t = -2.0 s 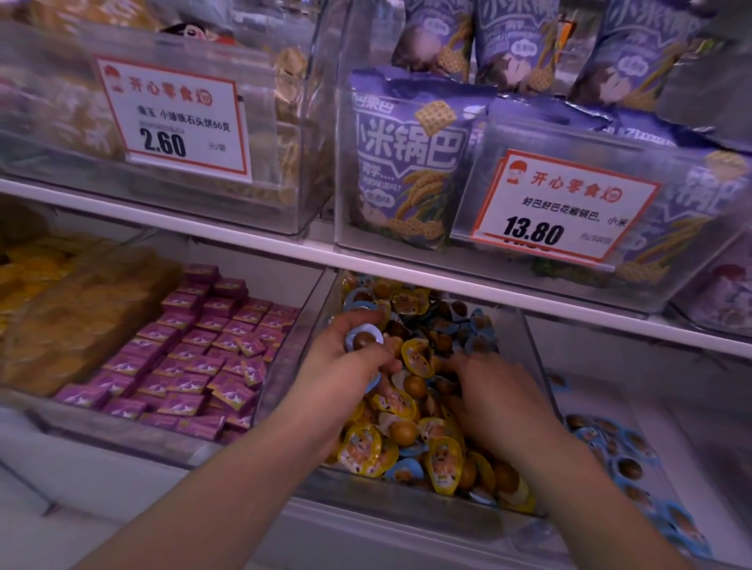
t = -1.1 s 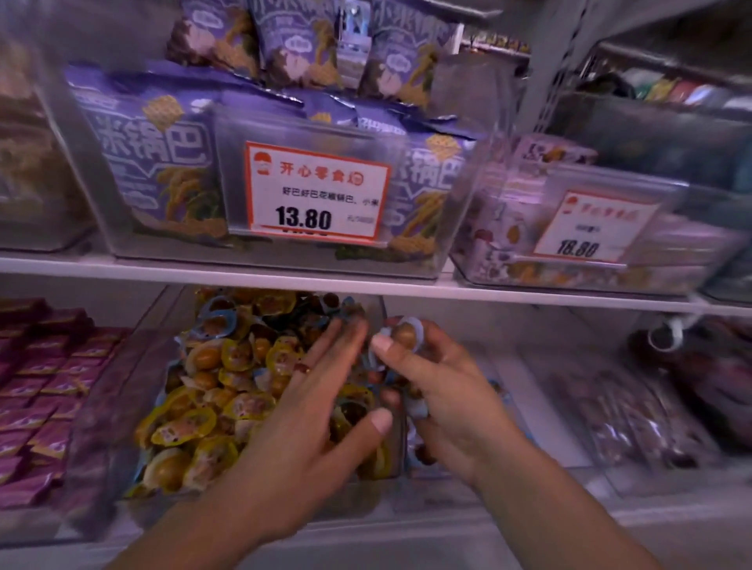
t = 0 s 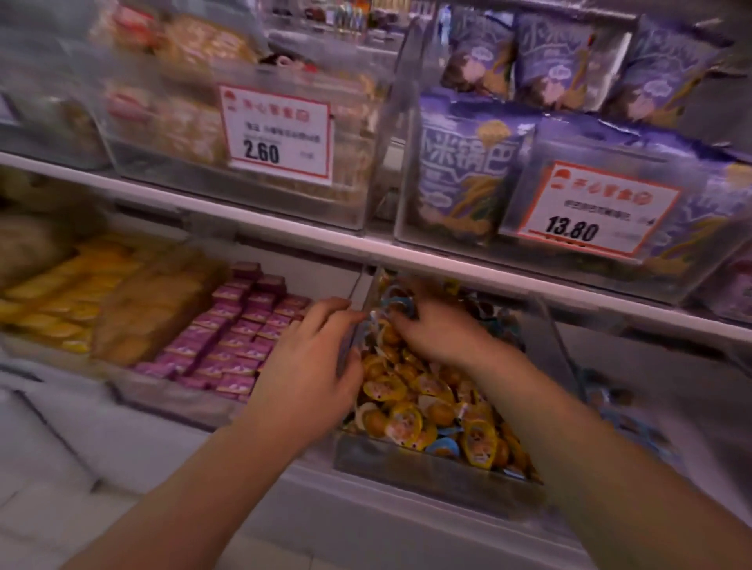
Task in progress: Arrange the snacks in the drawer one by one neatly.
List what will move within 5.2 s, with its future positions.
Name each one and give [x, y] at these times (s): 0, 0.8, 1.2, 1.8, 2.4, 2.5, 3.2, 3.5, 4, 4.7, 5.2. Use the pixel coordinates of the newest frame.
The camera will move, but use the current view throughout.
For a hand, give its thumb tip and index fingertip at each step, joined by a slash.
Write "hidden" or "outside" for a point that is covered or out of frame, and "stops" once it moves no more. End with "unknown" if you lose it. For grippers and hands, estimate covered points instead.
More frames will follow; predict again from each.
bunch of blue snack cups: hidden [460, 330] [503, 338] [639, 374] hidden hidden hidden hidden hidden hidden hidden
bunch of blue snack cups: hidden hidden hidden hidden hidden hidden hidden [455, 361] [463, 358] [471, 351] [470, 353]
left hand: [356, 356]/[362, 319] [375, 342]/[389, 312] [482, 364]/[471, 303] [498, 382]/[488, 350] [481, 366]/[460, 385] [458, 361]/[447, 375] [428, 342]/[426, 303] [427, 356]/[438, 320] [439, 360]/[445, 314] [448, 304]/[450, 312] [439, 304]/[444, 305]
right hand: [386, 314]/[390, 285] [440, 340]/[442, 310] [499, 332]/[495, 320] [635, 355]/[621, 349] [492, 350]/[481, 311] [467, 343]/[472, 309] [406, 319]/[403, 300] [454, 354]/[438, 334] [448, 364]/[449, 322] [515, 339]/[498, 329] [465, 360]/[465, 328]

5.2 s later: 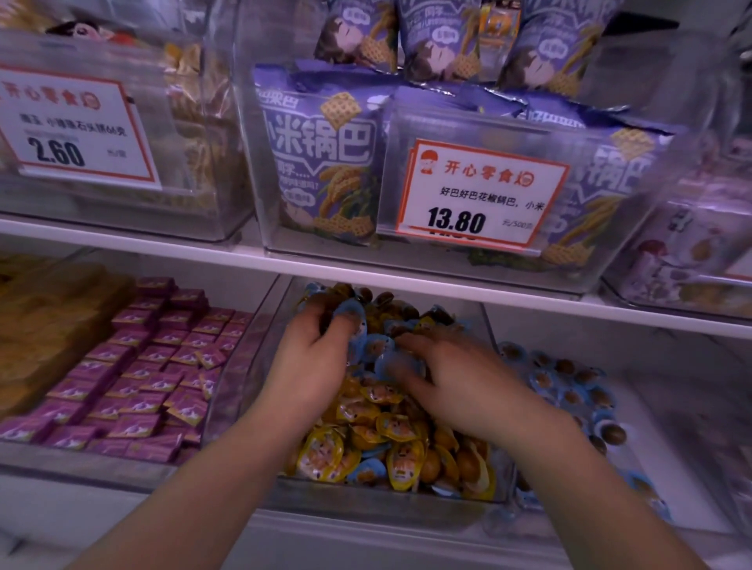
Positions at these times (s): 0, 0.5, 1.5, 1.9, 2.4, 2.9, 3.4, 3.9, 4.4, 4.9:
bunch of blue snack cups: [390, 362] [414, 310] [525, 364] hidden hidden hidden hidden hidden hidden hidden
bunch of blue snack cups: hidden hidden hidden hidden hidden hidden hidden hidden [331, 322] [437, 338]
left hand: [350, 312]/[358, 311] [362, 299]/[372, 285] [456, 408]/[464, 377] [473, 446]/[463, 401] [357, 398]/[356, 351] [406, 411]/[404, 389] [350, 335]/[352, 318] [358, 344]/[370, 328] [345, 313]/[352, 317] [434, 350]/[440, 310]
right hand: [390, 368]/[393, 330] [419, 302]/[412, 293] [544, 356]/[551, 337] [496, 345]/[474, 330] [462, 390]/[456, 346] [474, 360]/[464, 349] [398, 398]/[390, 366] [405, 367]/[401, 348] [389, 385]/[398, 353] [433, 308]/[389, 307]

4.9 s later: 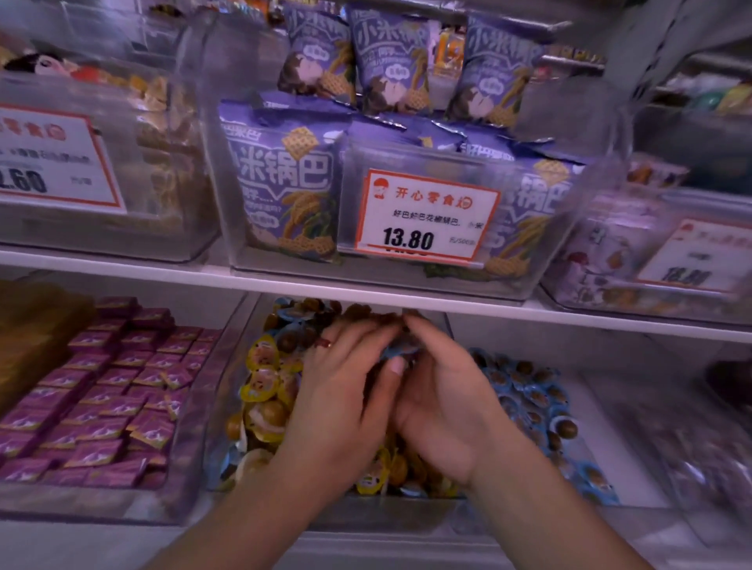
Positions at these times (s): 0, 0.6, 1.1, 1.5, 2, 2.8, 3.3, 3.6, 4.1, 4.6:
bunch of blue snack cups: [401, 347] [545, 428] hidden hidden hidden hidden hidden hidden hidden hidden
bunch of blue snack cups: hidden hidden hidden [343, 480] [349, 464] [366, 384] [505, 354] hidden hidden hidden
left hand: [397, 357]/[403, 320] [442, 394]/[468, 366] [353, 415]/[366, 405] [338, 480]/[356, 452] [361, 480]/[352, 439] [364, 377]/[366, 372] [387, 422]/[396, 410] [396, 530]/[387, 481] [377, 424]/[371, 381] [360, 397]/[351, 359]
right hand: [396, 318]/[355, 319] [556, 392]/[547, 389] [504, 364]/[479, 359] [402, 457]/[363, 449] [429, 460]/[403, 470] [388, 380]/[363, 381] [469, 342]/[472, 341] [477, 390]/[480, 404] [379, 437]/[368, 377] [481, 373]/[484, 347]

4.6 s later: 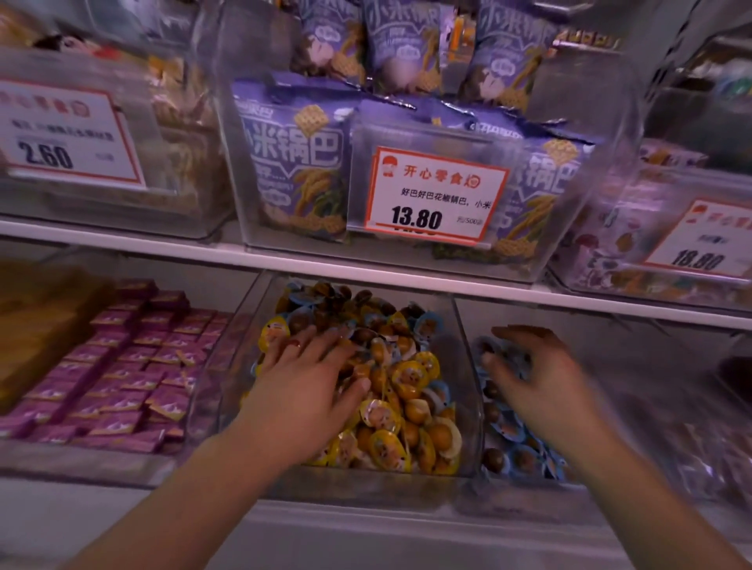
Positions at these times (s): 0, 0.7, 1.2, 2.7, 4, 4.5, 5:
bunch of blue snack cups: hidden [340, 337] [360, 344] [409, 336] hidden hidden hidden
left hand: [368, 378]/[359, 342] [298, 379]/[312, 351] [311, 378]/[322, 370] [371, 349]/[383, 318] [321, 357]/[335, 348] [325, 365]/[332, 353] [315, 343]/[333, 311]
right hand: [487, 359]/[491, 333] [333, 348]/[334, 323] [355, 341]/[349, 328] [405, 333]/[398, 329] [495, 311]/[481, 314] [380, 367]/[390, 378] [337, 373]/[342, 348]

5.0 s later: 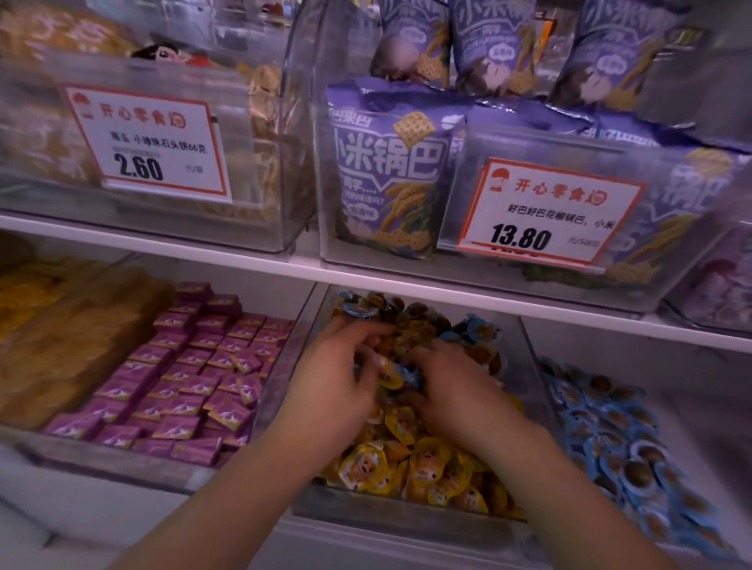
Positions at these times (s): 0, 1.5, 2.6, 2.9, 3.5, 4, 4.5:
bunch of blue snack cups: [401, 375] [412, 339] [667, 404] hidden hidden hidden hidden
left hand: [374, 359]/[395, 327] [387, 333]/[385, 312] [498, 390]/[494, 359] [460, 389]/[466, 369] [275, 380]/[293, 354] [277, 366]/[294, 344] [271, 362]/[289, 333]
right hand: [392, 390]/[397, 363] [431, 335]/[426, 339] [636, 400]/[620, 395] [665, 408]/[651, 399] [305, 411]/[317, 357] [397, 390]/[393, 364] [335, 362]/[351, 310]

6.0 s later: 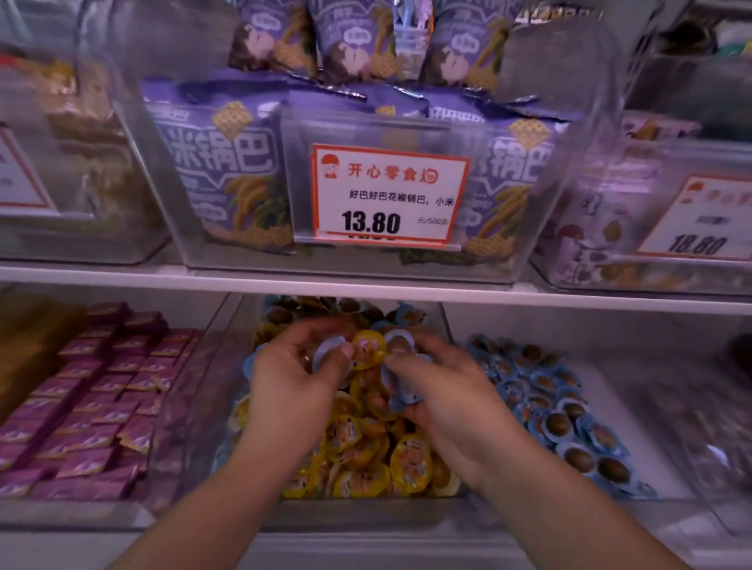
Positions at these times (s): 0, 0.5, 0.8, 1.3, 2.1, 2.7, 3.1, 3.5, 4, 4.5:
bunch of blue snack cups: [402, 362] [390, 375] [488, 353] hidden hidden hidden hidden hidden hidden hidden
bunch of blue snack cups: hidden hidden hidden hidden [282, 350] [306, 322] [353, 364] [365, 376] [360, 408] [493, 340]
left hand: [346, 347]/[346, 330] [413, 376]/[397, 312] [417, 396]/[408, 325] [313, 362]/[329, 348] [215, 386]/[229, 343] [235, 371]/[258, 344] [343, 372]/[327, 326] [376, 405]/[366, 342] [348, 368]/[354, 356] [389, 398]/[398, 351]
right hand: [385, 354]/[381, 341] [378, 342]/[365, 336] [463, 319]/[461, 317] [494, 311]/[481, 312] [265, 362]/[280, 336] [295, 337]/[285, 323] [349, 340]/[339, 335] [367, 347]/[349, 343] [358, 347]/[345, 342] [493, 326]/[482, 331]

